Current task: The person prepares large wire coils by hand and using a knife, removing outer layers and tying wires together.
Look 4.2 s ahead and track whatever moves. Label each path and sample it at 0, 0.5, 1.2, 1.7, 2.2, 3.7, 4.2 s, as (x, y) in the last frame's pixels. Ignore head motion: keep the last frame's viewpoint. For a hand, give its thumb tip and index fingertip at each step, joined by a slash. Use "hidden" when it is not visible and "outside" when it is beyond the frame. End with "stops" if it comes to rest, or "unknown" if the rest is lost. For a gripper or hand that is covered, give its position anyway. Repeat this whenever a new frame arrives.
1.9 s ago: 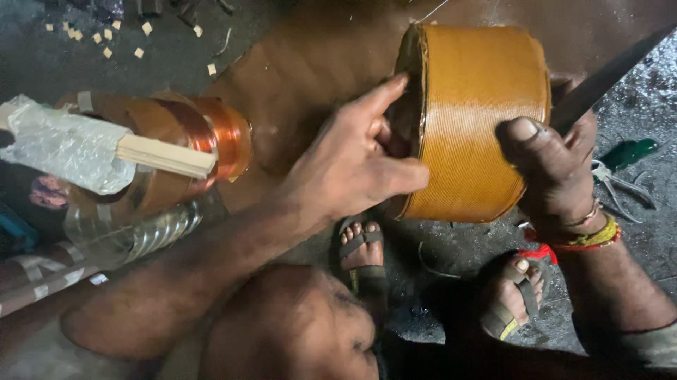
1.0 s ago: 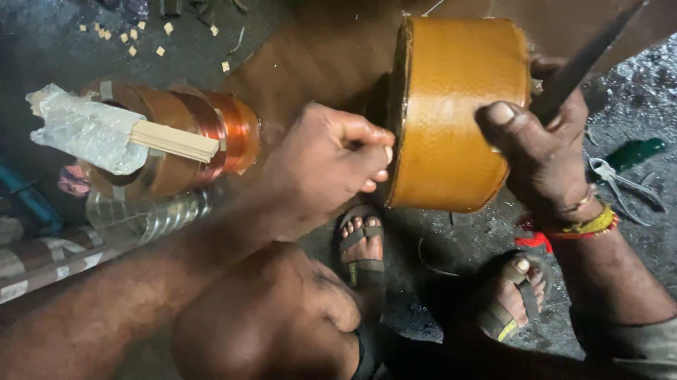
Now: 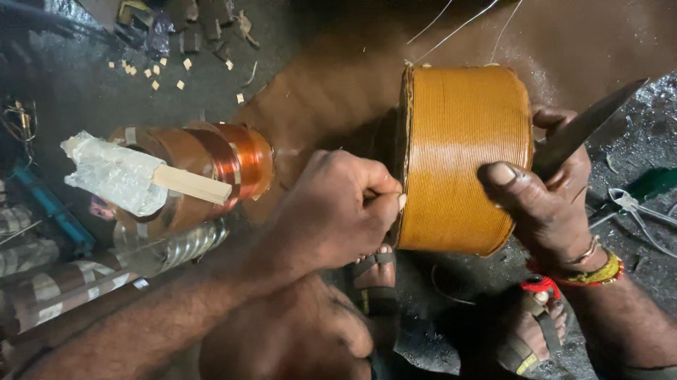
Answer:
large amber wire coil: (463, 159) (466, 157) (458, 162) (464, 161) (460, 163) (455, 161) (444, 153)
dark-bladed knife: (584, 127) (591, 124) (590, 124) (598, 121) (598, 121) (570, 142) (564, 136)
left hand: (395, 191)/(397, 199) (401, 187)/(374, 200) (400, 206)/(400, 212) (400, 198)/(387, 197) (398, 219)/(400, 212) (396, 230)/(399, 214) (389, 234)/(395, 210)
right hand: (499, 166)/(532, 120) (504, 161)/(535, 124) (505, 165)/(530, 125) (514, 162)/(540, 118) (511, 163)/(534, 123) (517, 169)/(522, 147) (515, 160)/(519, 135)

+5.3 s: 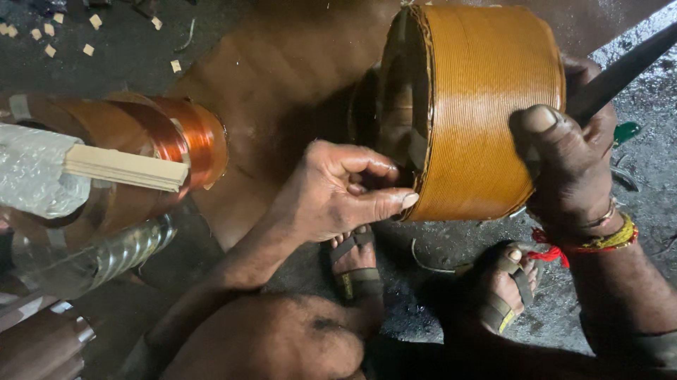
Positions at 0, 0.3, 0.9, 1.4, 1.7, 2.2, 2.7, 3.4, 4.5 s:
large amber wire coil: (472, 113) (472, 112) (476, 116) (474, 115) (464, 122) (474, 122) (482, 127) (473, 127) (479, 131)
dark-bladed knife: (618, 74) (614, 78) (622, 81) (590, 120) (576, 137) (586, 134) (587, 130) (563, 152) (569, 151)
left hand: (407, 201)/(401, 184) (403, 204)/(399, 185) (411, 202)/(410, 182) (409, 204)/(407, 192) (416, 131)/(396, 159) (427, 124)/(416, 143) (433, 154)/(429, 140) (422, 198)/(398, 173) (410, 201)/(376, 184)
right hand: (533, 117)/(531, 75) (536, 116)/(536, 79) (550, 120)/(534, 83) (468, 215)/(483, 184) (507, 176)/(497, 154) (508, 163)/(497, 143) (506, 151)/(499, 139) (489, 184)/(487, 159) (496, 183)/(492, 155)

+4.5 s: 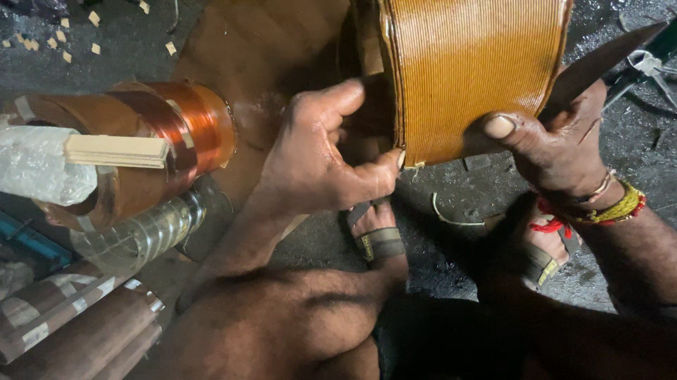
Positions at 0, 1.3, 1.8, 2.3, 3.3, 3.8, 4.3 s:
large amber wire coil: (465, 63) (460, 47) (461, 49) (461, 52) (457, 48) (455, 50) (467, 44)
dark-bladed knife: (596, 66) (574, 89) (571, 96) (568, 101) (566, 106) (559, 110) (561, 112)
thin paper sliver: hidden hidden hidden (384, 130) (405, 135) (364, 127) hidden
left hand: (389, 162)/(344, 148) (398, 149)/(364, 40) (402, 157)/(366, 52) (377, 77)/(376, 31) (388, 143)/(391, 144) (361, 143)/(350, 134) (405, 122)/(396, 96)
right hand: (498, 126)/(496, 91) (482, 132)/(485, 98) (482, 137)/(483, 104) (484, 137)/(484, 97) (485, 146)/(483, 101) (484, 145)/(484, 93) (484, 148)/(486, 100)

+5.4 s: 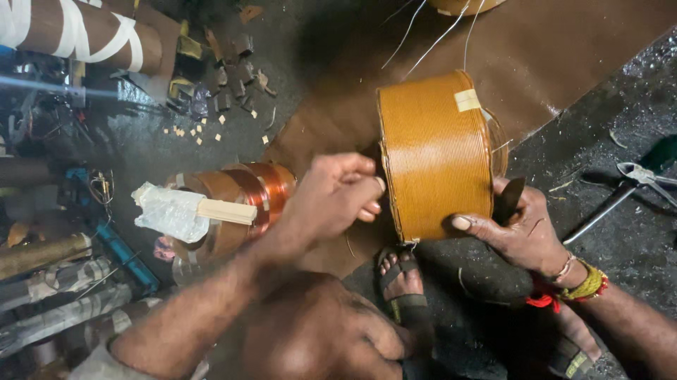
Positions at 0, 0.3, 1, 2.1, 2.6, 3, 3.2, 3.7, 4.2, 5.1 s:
large amber wire coil: (436, 156) (433, 160) (435, 153) (435, 160) (433, 163) (432, 163) (429, 152) (424, 161) (420, 166) (399, 156)
dark-bladed knife: (509, 199) (507, 205) (516, 203) (520, 205) (517, 211) (513, 212) (520, 200) (543, 208) (533, 205) (494, 215)
left hand: (377, 182)/(377, 170) (384, 197)/(380, 181) (380, 190)/(386, 184) (381, 175)/(381, 191) (386, 171)/(376, 192) (374, 163)/(377, 184) (367, 163)/(383, 169) (355, 163)/(373, 169) (348, 153)/(370, 161) (353, 236)/(361, 206)
right hand: (459, 223)/(464, 197) (459, 228)/(465, 198) (467, 227)/(465, 198) (469, 225)/(467, 200) (465, 233)/(463, 201) (466, 232)/(464, 205) (470, 225)/(467, 203) (483, 235)/(489, 208) (477, 235)/(479, 210) (457, 223)/(460, 189)

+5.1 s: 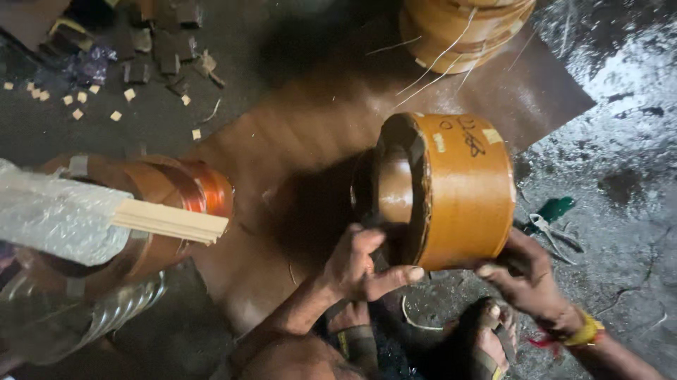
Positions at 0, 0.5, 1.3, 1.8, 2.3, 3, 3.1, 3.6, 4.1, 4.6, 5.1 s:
large amber wire coil: (444, 191) (450, 189) (455, 203) (463, 182) (446, 191) (451, 186) (449, 188) (451, 185) (453, 191) (455, 200) (454, 210)
dark-bladed knife: (515, 261) (552, 201) (553, 207) (519, 272) (527, 267) (526, 268) (525, 270) (528, 268) (516, 273) (517, 281) (515, 293)
left hand: (414, 273)/(414, 239) (429, 224)/(433, 199) (441, 196)/(440, 188) (427, 276)/(433, 233) (423, 270)/(429, 224) (427, 265)/(427, 234) (425, 265)/(429, 247) (419, 262)/(429, 232) (430, 201)/(432, 163) (433, 217)/(434, 172) (425, 272)/(434, 205)
right hand: (477, 263)/(476, 231) (512, 227)/(485, 202) (499, 240)/(477, 197) (473, 271)/(470, 253) (478, 279)/(475, 256) (477, 279)/(472, 249) (477, 278)/(470, 247) (478, 280)/(471, 247) (472, 282)/(468, 252) (475, 290)/(470, 262) (475, 301)/(471, 281)

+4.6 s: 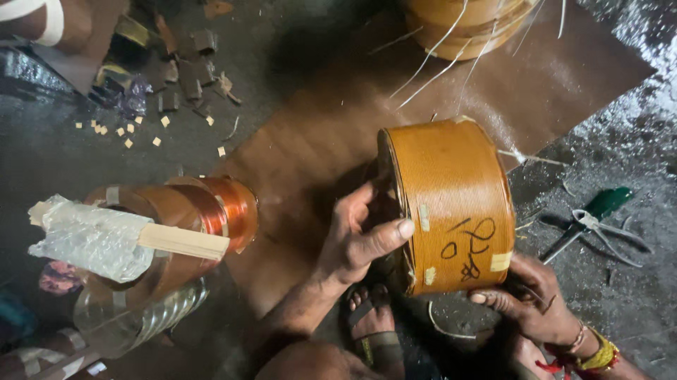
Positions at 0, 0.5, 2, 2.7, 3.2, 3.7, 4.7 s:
large amber wire coil: (446, 207) (446, 217) (437, 263) (457, 193) (456, 191) (456, 193) (445, 196)
dark-bladed knife: (527, 290) (526, 303) hidden (540, 279) (551, 281) (556, 282) (524, 274)
left hand: (401, 230)/(411, 181) (394, 287)/(412, 216) (377, 302)/(414, 242) (409, 304)/(421, 260) (398, 292)/(411, 257) (382, 249)/(398, 228) (378, 218)/(365, 233)
right hand: (480, 299)/(475, 269) (482, 310)/(478, 288) (515, 323)/(481, 276) (488, 290)/(482, 272) (490, 289)/(486, 272) (493, 289)/(488, 274) (482, 286)/(473, 256)

